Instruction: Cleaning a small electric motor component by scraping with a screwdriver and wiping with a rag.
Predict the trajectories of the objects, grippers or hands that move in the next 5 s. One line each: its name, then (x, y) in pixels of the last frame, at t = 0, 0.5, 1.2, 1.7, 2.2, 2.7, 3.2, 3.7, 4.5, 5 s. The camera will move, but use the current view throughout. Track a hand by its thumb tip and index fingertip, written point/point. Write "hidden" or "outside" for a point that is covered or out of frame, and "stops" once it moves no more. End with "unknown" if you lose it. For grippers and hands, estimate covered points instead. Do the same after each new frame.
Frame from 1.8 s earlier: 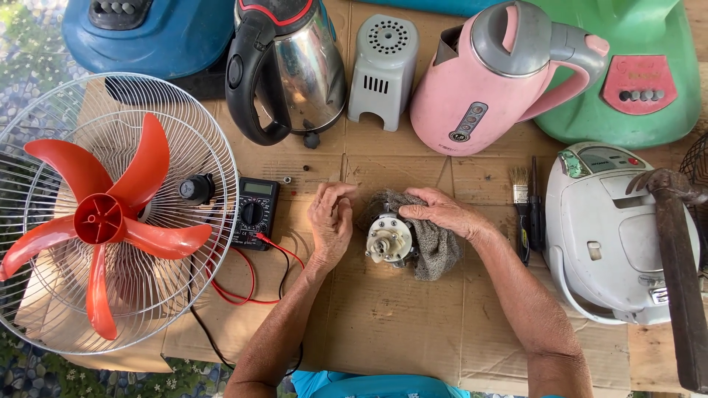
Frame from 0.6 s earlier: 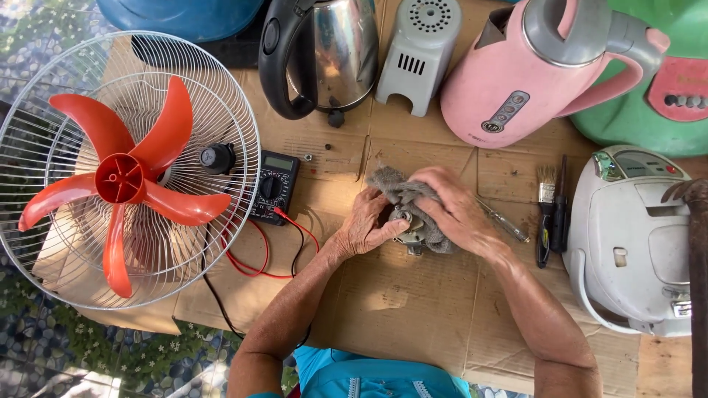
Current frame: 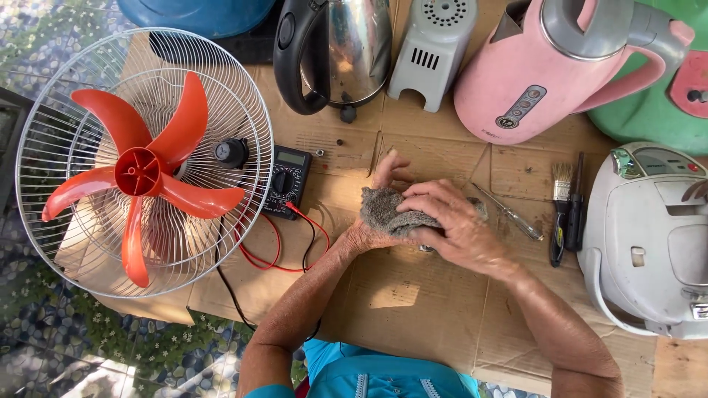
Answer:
small electric motor with white plastic end: (421, 216) (424, 214) (424, 215) (431, 216) (422, 221) (422, 216) (422, 210) (413, 206) (400, 201) (390, 208)
grey rag: (396, 212) (456, 162) (462, 187) (493, 194) (436, 205) (415, 199) (449, 212) (435, 204) (433, 200) (421, 201)
left hand: (433, 239)/(411, 175) (431, 241)/(420, 164) (432, 237)/(415, 161) (436, 238)/(434, 184) (433, 242)/(428, 188) (430, 237)/(420, 188) (427, 220)/(430, 177) (420, 204)/(421, 184) (393, 182)/(399, 170) (370, 169)/(405, 162)
right hand: (405, 230)/(399, 208) (465, 158)/(480, 131) (470, 190)/(477, 166) (523, 196)/(517, 177) (443, 221)/(440, 202) (421, 234)/(416, 217) (457, 204)/(463, 180) (437, 240)/(445, 212) (423, 218)/(446, 180) (426, 224)/(442, 195)

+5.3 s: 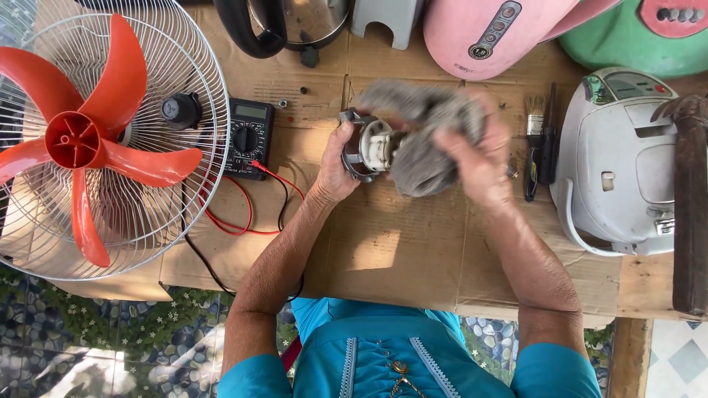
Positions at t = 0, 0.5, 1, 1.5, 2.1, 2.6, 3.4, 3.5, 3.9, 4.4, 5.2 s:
small electric motor with white plastic end: (368, 146) (363, 135) (363, 171) (344, 126) (359, 135) (363, 138) (369, 142) (371, 152) (393, 189) (378, 110) (392, 160)
grey rag: (426, 135) (387, 150) (357, 134) (432, 129) (408, 117) (368, 134) (440, 115) (396, 128) (389, 119) (458, 84) (380, 101)
left hand: (353, 120)/(380, 107) (377, 149)/(381, 122) (339, 124)/(374, 106) (311, 113)/(348, 91) (331, 117)/(366, 97) (347, 130)/(372, 116) (339, 119)/(379, 102) (342, 126)/(373, 118) (386, 146)/(403, 162) (347, 98)/(376, 92) (387, 117)/(418, 128)
right hand: (437, 130)/(446, 106) (397, 144)/(397, 117) (383, 149)/(362, 137) (443, 140)/(454, 121) (412, 142)/(438, 105) (379, 164)/(370, 145) (435, 137)/(444, 102) (380, 187)/(409, 132) (410, 146)/(401, 122) (438, 134)/(462, 99) (419, 106)/(408, 101)

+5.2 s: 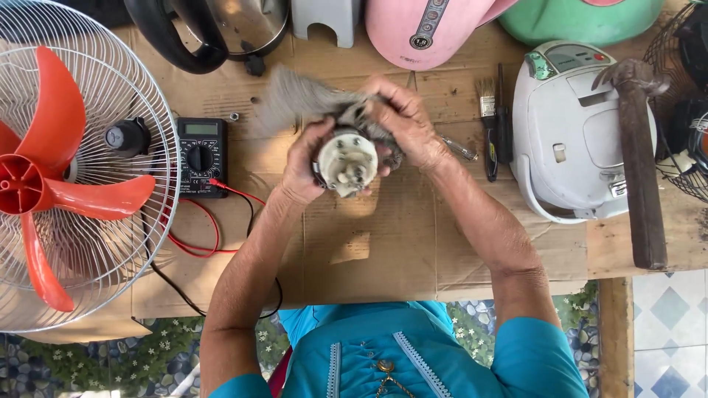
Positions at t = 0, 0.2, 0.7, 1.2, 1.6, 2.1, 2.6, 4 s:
small electric motor with white plastic end: (346, 163) (318, 135) (336, 120) (322, 130) (316, 131) (319, 137) (327, 139) (335, 127)
grey rag: (326, 105) (366, 91) (372, 115) (347, 89) (350, 115) (342, 132) (341, 122) (350, 190)
left hand: (334, 121)/(368, 128) (286, 99)/(338, 100) (305, 111)/(320, 104) (282, 108)/(330, 115) (309, 119)/(295, 116) (307, 112)/(310, 112) (315, 111)/(320, 117) (321, 117)/(308, 107)
right hand: (365, 105)/(354, 101) (383, 96)/(380, 80) (332, 119)/(372, 85) (374, 125)/(370, 115) (337, 158)/(337, 128) (365, 169)/(346, 145) (348, 157)/(329, 135) (376, 170)/(355, 161)

